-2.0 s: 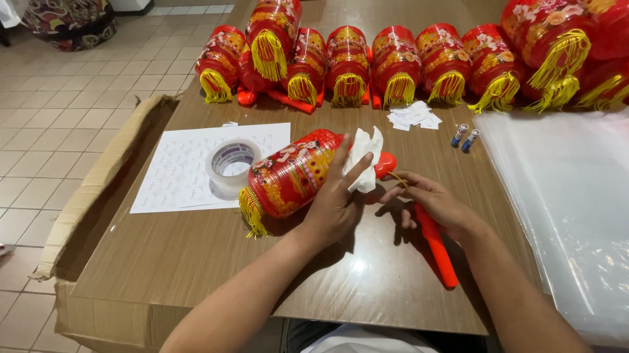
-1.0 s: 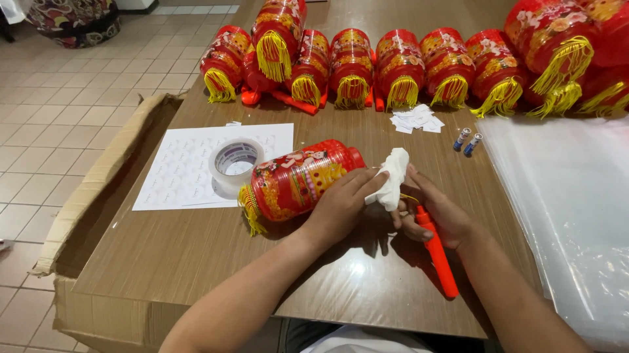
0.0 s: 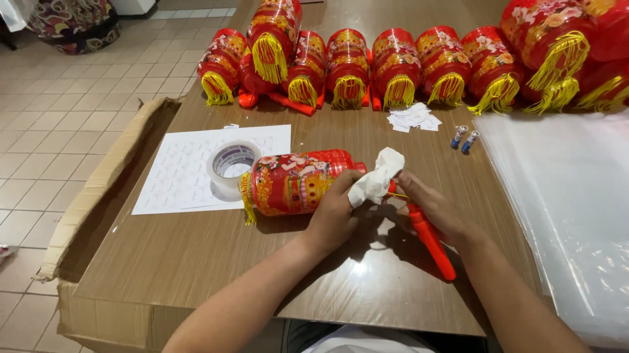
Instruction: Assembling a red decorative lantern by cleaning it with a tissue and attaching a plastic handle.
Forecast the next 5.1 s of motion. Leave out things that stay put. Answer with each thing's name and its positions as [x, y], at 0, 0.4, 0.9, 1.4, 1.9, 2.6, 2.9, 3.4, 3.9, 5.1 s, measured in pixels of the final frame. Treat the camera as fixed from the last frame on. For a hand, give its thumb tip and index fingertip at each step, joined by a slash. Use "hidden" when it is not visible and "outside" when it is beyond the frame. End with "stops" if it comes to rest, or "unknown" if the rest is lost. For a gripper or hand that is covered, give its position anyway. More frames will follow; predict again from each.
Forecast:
crumpled white tissue: [376, 177] [374, 177] [395, 178] [377, 200] [375, 216] [366, 208] [375, 209] [370, 199] [375, 194] [370, 218]
red plastic stick handle: [430, 241] [435, 252] [428, 244] [418, 252] [421, 252] [416, 244] [414, 254] [413, 256] [418, 280] [414, 259]
left hand: [378, 202]/[375, 181] [373, 189]/[374, 170] [393, 218]/[400, 179] [383, 210]/[381, 184] [376, 200]/[383, 183] [379, 213]/[369, 173] [381, 212]/[383, 186] [377, 206]/[371, 188] [366, 201]/[370, 188] [378, 205]/[370, 217]
right hand: [400, 180]/[383, 181] [389, 195]/[379, 178] [403, 172]/[393, 152] [392, 193]/[378, 185] [391, 195]/[378, 186] [397, 192]/[379, 173] [394, 213]/[374, 182] [384, 222]/[371, 181] [376, 227]/[369, 189] [386, 204]/[378, 171]

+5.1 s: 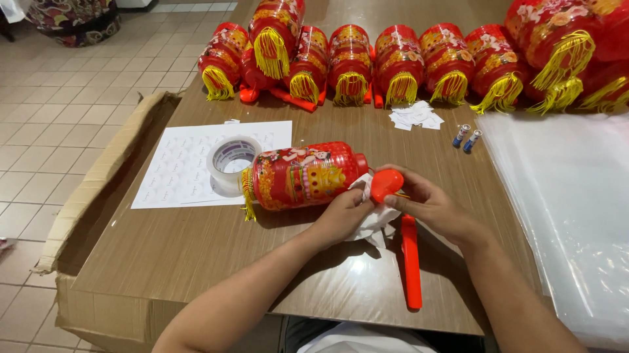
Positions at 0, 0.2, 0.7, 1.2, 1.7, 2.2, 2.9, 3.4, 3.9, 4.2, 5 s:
red lantern with yellow tassel: [303, 176] [309, 172] [336, 190] [342, 184] [351, 176] [357, 173] [351, 164] [347, 178] [348, 190] [353, 171] [353, 186]
crumpled white tissue: [371, 216] [386, 217] [275, 142] [377, 198] [359, 177] [355, 168] [381, 191] [328, 145] [326, 148] [378, 190] [343, 157]
left hand: [380, 203]/[371, 215] [391, 212]/[386, 223] [288, 138]/[276, 119] [392, 232]/[397, 180] [376, 194]/[370, 157] [369, 185]/[367, 151] [389, 210]/[390, 171] [330, 159]/[334, 141] [341, 167]/[329, 144] [386, 214]/[388, 175] [352, 172]/[354, 148]
right hand: [388, 203]/[381, 169] [400, 185]/[403, 153] [422, 213]/[421, 209] [376, 230]/[388, 157] [366, 225]/[394, 169] [369, 212]/[404, 168] [369, 223]/[395, 165] [349, 237]/[372, 167] [360, 249]/[374, 179] [367, 238]/[389, 174] [369, 235]/[374, 179]

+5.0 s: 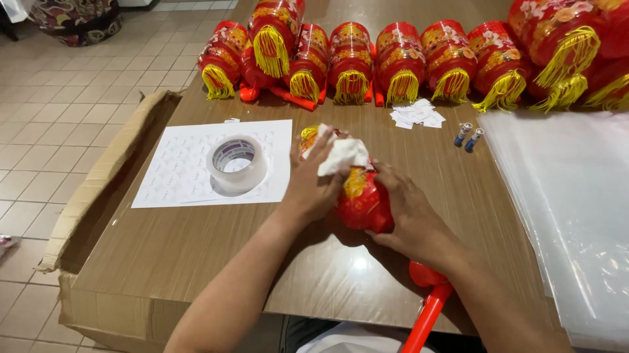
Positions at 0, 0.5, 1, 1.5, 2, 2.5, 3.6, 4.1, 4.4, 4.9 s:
red lantern with yellow tassel: [352, 184] [350, 174] [355, 163] [354, 185] [352, 187] [356, 164] [349, 189] [355, 181] [353, 186] [343, 186]
crumpled white tissue: [342, 155] [359, 168] [378, 192] [328, 145] [327, 144] [378, 189] [326, 146] [352, 162] [350, 166] [319, 138]
left hand: [351, 170]/[353, 145] [372, 191]/[373, 155] [383, 215]/[391, 175] [342, 160]/[340, 136] [337, 160]/[340, 137] [379, 213]/[392, 175] [331, 159]/[326, 135] [353, 177]/[363, 151] [356, 184]/[363, 148] [319, 145]/[306, 124]
right hand: [369, 233]/[373, 177] [365, 231]/[368, 178] [367, 216]/[396, 161] [357, 239]/[381, 166] [354, 241]/[379, 163] [366, 225]/[396, 163] [356, 241]/[379, 168] [365, 236]/[385, 166] [364, 239]/[377, 174] [359, 244]/[367, 180]

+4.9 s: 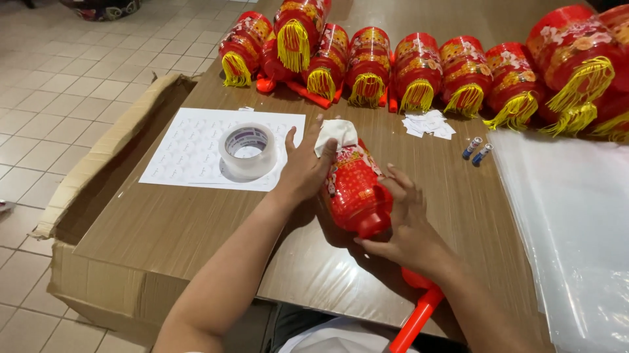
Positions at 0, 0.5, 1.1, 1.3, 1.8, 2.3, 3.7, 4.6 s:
red lantern with yellow tassel: [354, 184] [369, 160] [365, 165] [362, 180] [367, 167] [360, 184] [364, 185] [386, 162]
crumpled white tissue: [335, 135] [387, 195] [390, 196] [350, 148] [382, 190] [340, 143] [335, 140] [323, 140]
left hand: [335, 142]/[323, 121] [389, 209]/[402, 177] [388, 210]/[402, 176] [352, 160]/[357, 135] [380, 209]/[397, 173] [343, 153]/[345, 129] [346, 149]/[341, 130] [329, 150]/[334, 143]
right hand: [362, 244]/[378, 181] [374, 225]/[406, 168] [377, 231]/[404, 170] [376, 239]/[384, 174] [370, 237]/[400, 172] [379, 242]/[385, 174] [377, 238]/[392, 173] [404, 190]/[422, 156]

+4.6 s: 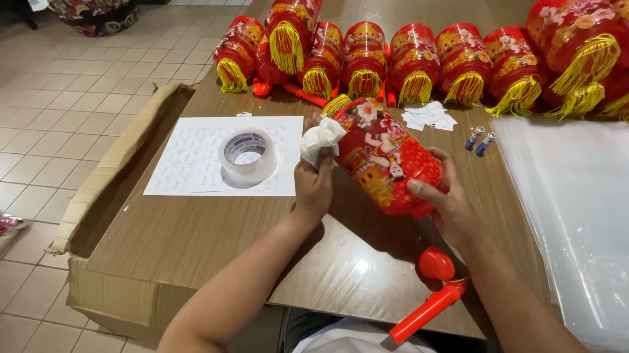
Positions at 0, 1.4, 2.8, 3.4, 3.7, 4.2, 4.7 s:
red lantern with yellow tassel: [385, 159] [401, 171] [431, 129] [447, 126] [447, 134] [445, 142] [447, 141]
crumpled white tissue: [320, 140] [321, 134] [378, 178] [375, 184] [352, 165] [364, 168] [345, 157]
left hand: [327, 150]/[333, 143] [325, 140]/[325, 131] [379, 186]/[378, 190] [370, 167]/[410, 174] [372, 166]/[394, 172] [375, 191]/[371, 166] [348, 163]/[363, 160]
right hand: [405, 186]/[423, 150] [442, 199]/[442, 150] [457, 150]/[416, 148] [436, 174]/[416, 144] [435, 180]/[424, 150] [467, 148]/[439, 139] [486, 140]/[444, 135]

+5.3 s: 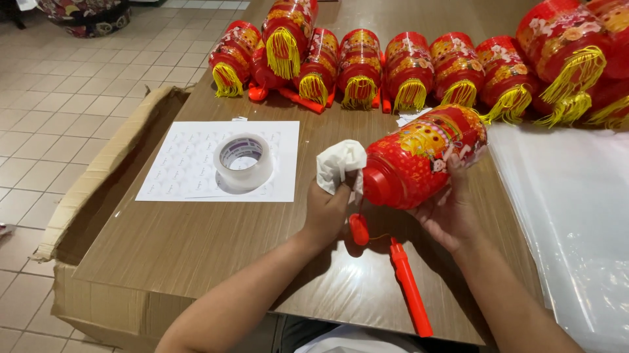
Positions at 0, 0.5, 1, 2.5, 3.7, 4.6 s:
red lantern with yellow tassel: [425, 157] [437, 151] [413, 178] [414, 149] [403, 150] [384, 170]
crumpled white tissue: [340, 165] [351, 166] [322, 152] [339, 149] [300, 129] [300, 129]
red plastic stick handle: [410, 288] [410, 288] [410, 288] [410, 288] [409, 301] [548, 264]
left hand: [347, 188]/[355, 181] [350, 188]/[354, 181] [328, 163]/[332, 160] [335, 171]/[327, 135] [365, 183]/[392, 140] [388, 156]/[370, 119]
right hand: [461, 148]/[418, 152] [454, 147]/[427, 147] [436, 145]/[414, 154] [456, 157]/[465, 154] [415, 295]/[395, 285] [511, 257]/[509, 236]

